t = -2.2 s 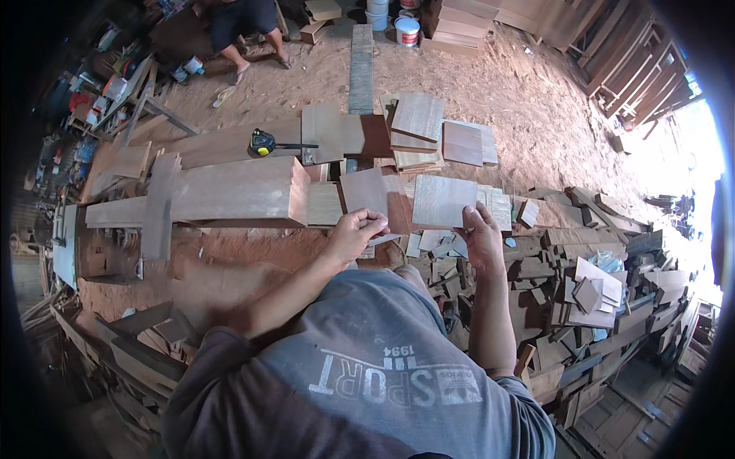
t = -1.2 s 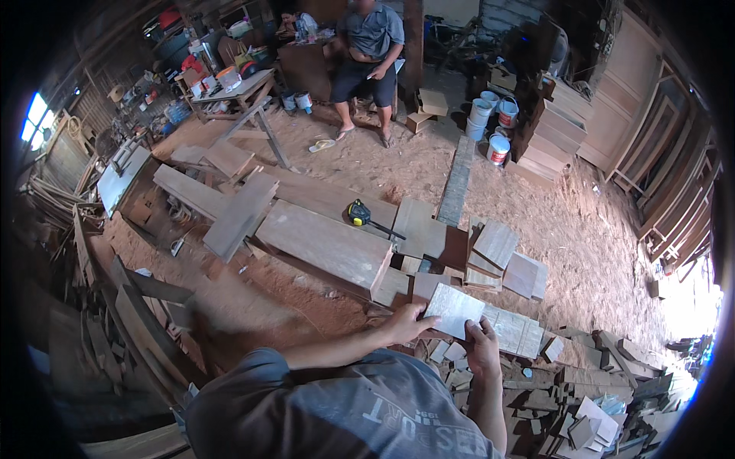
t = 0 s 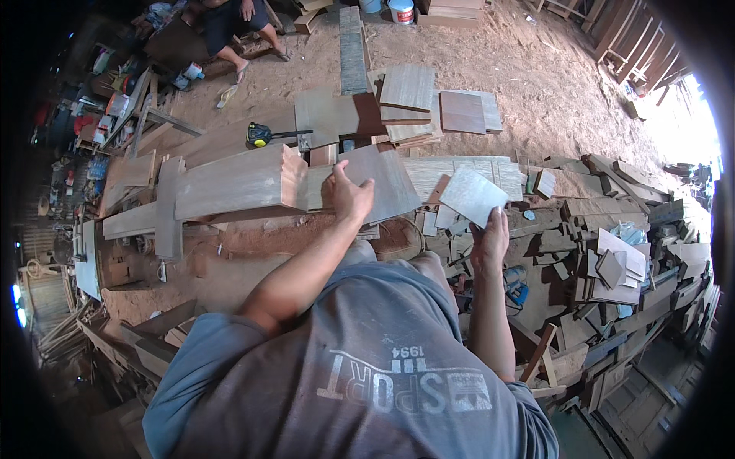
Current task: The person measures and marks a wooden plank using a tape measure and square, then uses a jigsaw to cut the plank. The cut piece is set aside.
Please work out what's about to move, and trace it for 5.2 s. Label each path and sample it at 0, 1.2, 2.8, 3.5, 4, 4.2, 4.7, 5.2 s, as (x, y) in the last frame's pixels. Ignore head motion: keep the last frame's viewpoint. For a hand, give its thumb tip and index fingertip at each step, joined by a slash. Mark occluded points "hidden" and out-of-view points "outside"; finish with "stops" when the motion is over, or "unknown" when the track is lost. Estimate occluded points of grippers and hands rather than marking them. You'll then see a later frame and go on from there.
pale square wooden board: (473, 196) (516, 143) (459, 174) stops
small light wooden board: (361, 168) (369, 177) (340, 209) (366, 195) (341, 187) stops
reddish-brown rectangular board: (394, 187) (394, 187) (382, 184) (458, 217) (443, 199) (421, 181) (370, 176) (373, 183)
left hand: (372, 182)/(345, 163) (377, 218)/(380, 214) (316, 216)/(322, 206) (346, 195)/(340, 182) (414, 219)/(413, 182) (409, 189)/(408, 167) (349, 160)/(369, 142) (366, 172)/(373, 142)
right hand: (499, 209)/(491, 202) (534, 145)/(528, 144) (413, 202)/(431, 196) (490, 236)/(487, 229) (475, 223)/(472, 203) (448, 209)/(447, 185) (398, 198)/(415, 171) (393, 188)/(403, 171)

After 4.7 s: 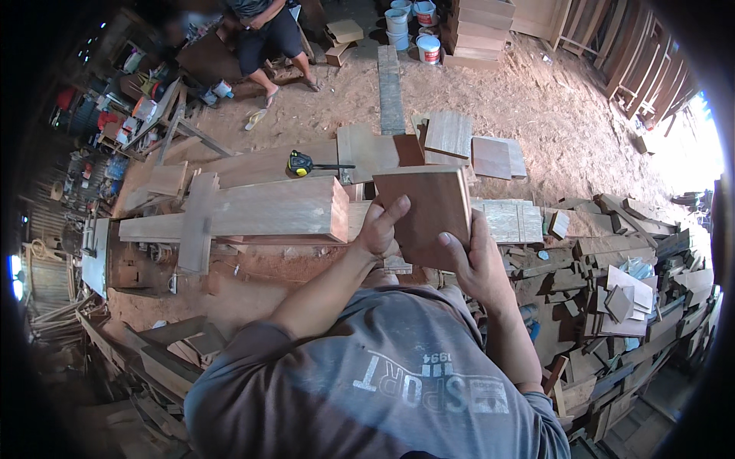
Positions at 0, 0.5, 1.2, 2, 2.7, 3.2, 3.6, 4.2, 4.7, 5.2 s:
small light wooden board: (395, 223) (395, 223) (395, 223) (395, 223) (395, 223) (395, 223) (395, 223) (395, 223) (417, 223) (477, 224)
reddish-brown rectangular board: (421, 216) (421, 222) (487, 222) (476, 224) (476, 225) (476, 225) (475, 225) (500, 215) stops
left hand: (403, 199)/(417, 183) (415, 211)/(418, 183) (418, 245)/(406, 208) (449, 251)/(445, 223) (448, 253)/(446, 233) (447, 253)/(444, 235) (448, 254)/(444, 239) (437, 254)/(418, 223) (424, 258)/(414, 225) (449, 251)/(453, 209)
right hand: (445, 237)/(459, 213) (443, 228)/(448, 212) (483, 245)/(476, 228) (488, 256)/(512, 230) (493, 256)/(507, 232) (494, 256)/(505, 232) (494, 256)/(505, 232) (507, 252)/(520, 231) (494, 251)/(494, 241) (494, 237)/(491, 228)

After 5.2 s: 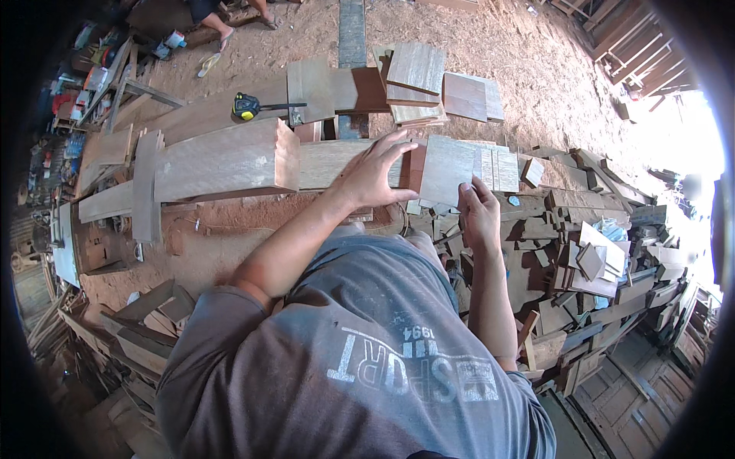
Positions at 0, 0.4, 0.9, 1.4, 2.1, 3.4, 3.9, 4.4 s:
small light wooden board: (447, 171) (432, 165) stops
left hand: (414, 197)/(418, 150) (408, 190)/(410, 169) (410, 193)/(411, 172) (402, 189)/(408, 172) (414, 199)/(410, 177) (412, 199)/(407, 182) stops
right hand: (465, 184)/(462, 173) (455, 177)/(453, 166) (441, 187)/(462, 169) (429, 194)/(460, 170) (443, 201)/(455, 168) (463, 204)/(483, 173) stops

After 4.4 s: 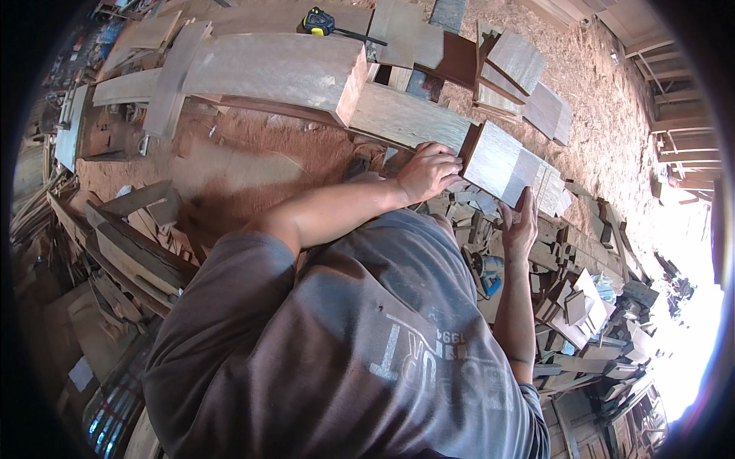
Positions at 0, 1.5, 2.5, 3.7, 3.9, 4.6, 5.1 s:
small light wooden board: (491, 158) (534, 174) hidden (555, 193) stops
reddish-brown rectangular board: (523, 176) (490, 160) (544, 160) (496, 163) (494, 162) (495, 163) (505, 153)
left hand: (457, 180)/(459, 167) (453, 178)/(458, 167) (450, 170)/(456, 161) (461, 181)/(470, 157) (461, 181)/(469, 156) (461, 180)/(467, 157) (462, 190)/(469, 137)
right hand: (502, 204)/(529, 188) (506, 185)/(550, 186) (519, 179)/(547, 146) (500, 202)/(523, 145) (499, 200)/(515, 142) (498, 198)/(514, 141) (486, 193)/(534, 137)

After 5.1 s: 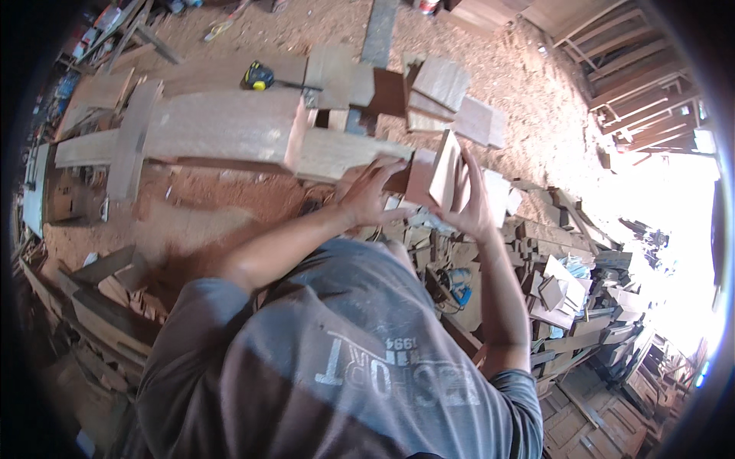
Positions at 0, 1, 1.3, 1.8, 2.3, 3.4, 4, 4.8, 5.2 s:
reddish-brown rectangular board: (442, 170) (469, 173) (473, 171) (462, 201) (444, 182) (424, 182) (434, 181) (469, 183) (469, 183)
left hand: (410, 212)/(408, 162) (416, 155)/(431, 136) (431, 165)/(439, 143) (404, 210)/(420, 187) (405, 206)/(410, 171) (406, 203)/(412, 180) (403, 204)/(410, 190) stops
right hand: (432, 210)/(467, 149) (473, 215)/(464, 199) (464, 211)/(456, 197) (473, 224)/(468, 223) (453, 207)/(464, 226) (440, 210)/(440, 155) (439, 210)/(439, 155) (488, 206)/(508, 208) (505, 206)/(503, 202)

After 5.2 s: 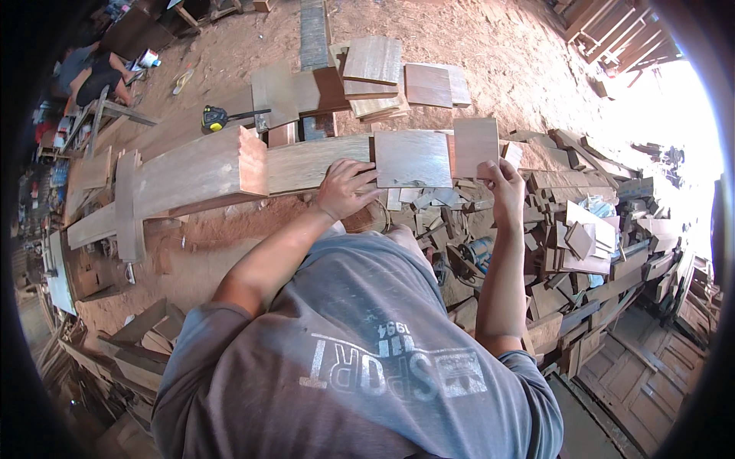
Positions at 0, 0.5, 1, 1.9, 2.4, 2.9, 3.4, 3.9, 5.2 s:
small light wooden board: (475, 147) (395, 162) (389, 159) (384, 157) (390, 157) stops
right hand: (490, 163)/(488, 159) (385, 203)/(407, 153) (411, 192)/(398, 127) (408, 190)/(398, 125) (422, 194)/(420, 131) (422, 186)/(424, 153) (420, 186)/(425, 155) unknown

